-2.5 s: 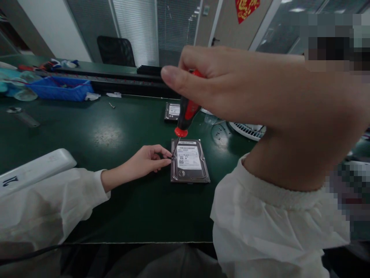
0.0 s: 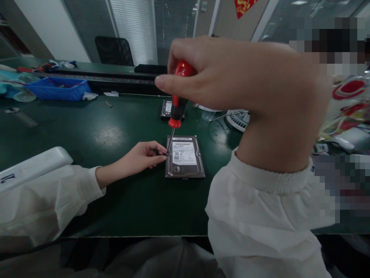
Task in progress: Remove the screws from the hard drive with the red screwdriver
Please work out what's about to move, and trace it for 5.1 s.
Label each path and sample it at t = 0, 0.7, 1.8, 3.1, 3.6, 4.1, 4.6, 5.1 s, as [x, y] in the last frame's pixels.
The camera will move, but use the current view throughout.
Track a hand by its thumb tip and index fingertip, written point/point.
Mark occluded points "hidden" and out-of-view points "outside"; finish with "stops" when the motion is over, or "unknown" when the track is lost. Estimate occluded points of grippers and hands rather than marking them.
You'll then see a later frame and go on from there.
right hand: [168, 81]/[176, 80] [171, 81]/[173, 75] [168, 82]/[170, 67] [155, 71]/[162, 84] unknown

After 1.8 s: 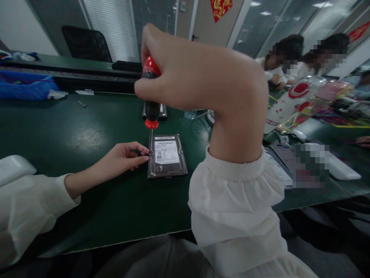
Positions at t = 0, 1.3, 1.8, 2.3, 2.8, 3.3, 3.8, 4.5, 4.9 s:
right hand: [138, 80]/[142, 65] [121, 68]/[134, 82] unknown

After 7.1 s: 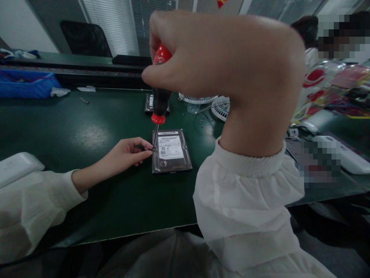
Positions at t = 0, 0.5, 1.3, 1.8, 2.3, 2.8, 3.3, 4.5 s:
right hand: [150, 66]/[157, 57] [148, 68]/[154, 49] [151, 72]/[148, 41] [138, 45]/[162, 63] [142, 46]/[166, 65] [159, 63]/[163, 53] [168, 68]/[167, 54] [169, 76]/[166, 51]

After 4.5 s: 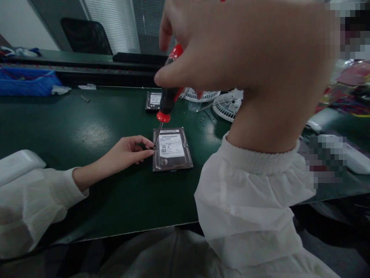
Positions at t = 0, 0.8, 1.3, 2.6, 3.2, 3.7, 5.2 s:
red and black screwdriver: [167, 100] [162, 100] [161, 99] [160, 99] [159, 100] [163, 99] [166, 99]
right hand: [172, 71]/[169, 46] [168, 63]/[146, 43] [159, 55]/[148, 50] [153, 64]/[131, 40] [155, 66]/[122, 32] [152, 58]/[145, 41] [160, 69]/[150, 45]

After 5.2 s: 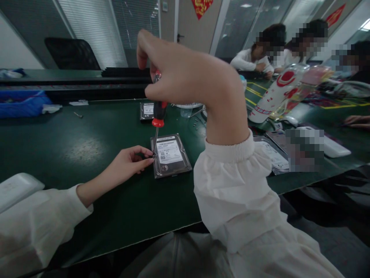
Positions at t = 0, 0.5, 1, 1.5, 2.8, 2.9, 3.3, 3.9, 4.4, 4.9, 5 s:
red and black screwdriver: [159, 111] [155, 111] [153, 111] [155, 112] [151, 110] [149, 111] [149, 112] [152, 112] [152, 112] stops
left hand: [154, 160]/[151, 157] [155, 160]/[151, 157] [153, 158]/[149, 160] [153, 163]/[150, 165] [149, 168]/[149, 169] [149, 168]/[148, 168] [148, 168]/[148, 169] [149, 168]/[148, 168] [150, 167]/[150, 169] [151, 165]/[151, 161] [151, 165]/[151, 161]
right hand: [151, 87]/[141, 68] [141, 91]/[128, 68] [119, 83]/[122, 67] [128, 82]/[123, 64] [139, 81]/[128, 71] [135, 83]/[127, 72] [133, 87]/[126, 77] [132, 76]/[130, 55] [141, 86]/[126, 76] [134, 87]/[123, 68] [131, 85]/[126, 68]

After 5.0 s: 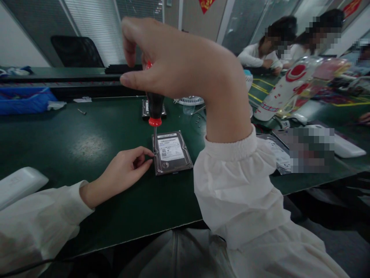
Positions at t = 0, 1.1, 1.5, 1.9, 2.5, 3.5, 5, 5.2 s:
right hand: [130, 78]/[126, 61] [131, 76]/[128, 62] [130, 74]/[130, 56] [137, 75]/[131, 59] [149, 79]/[125, 59] [140, 75]/[132, 66] [146, 73]/[123, 55] [145, 72]/[128, 59]

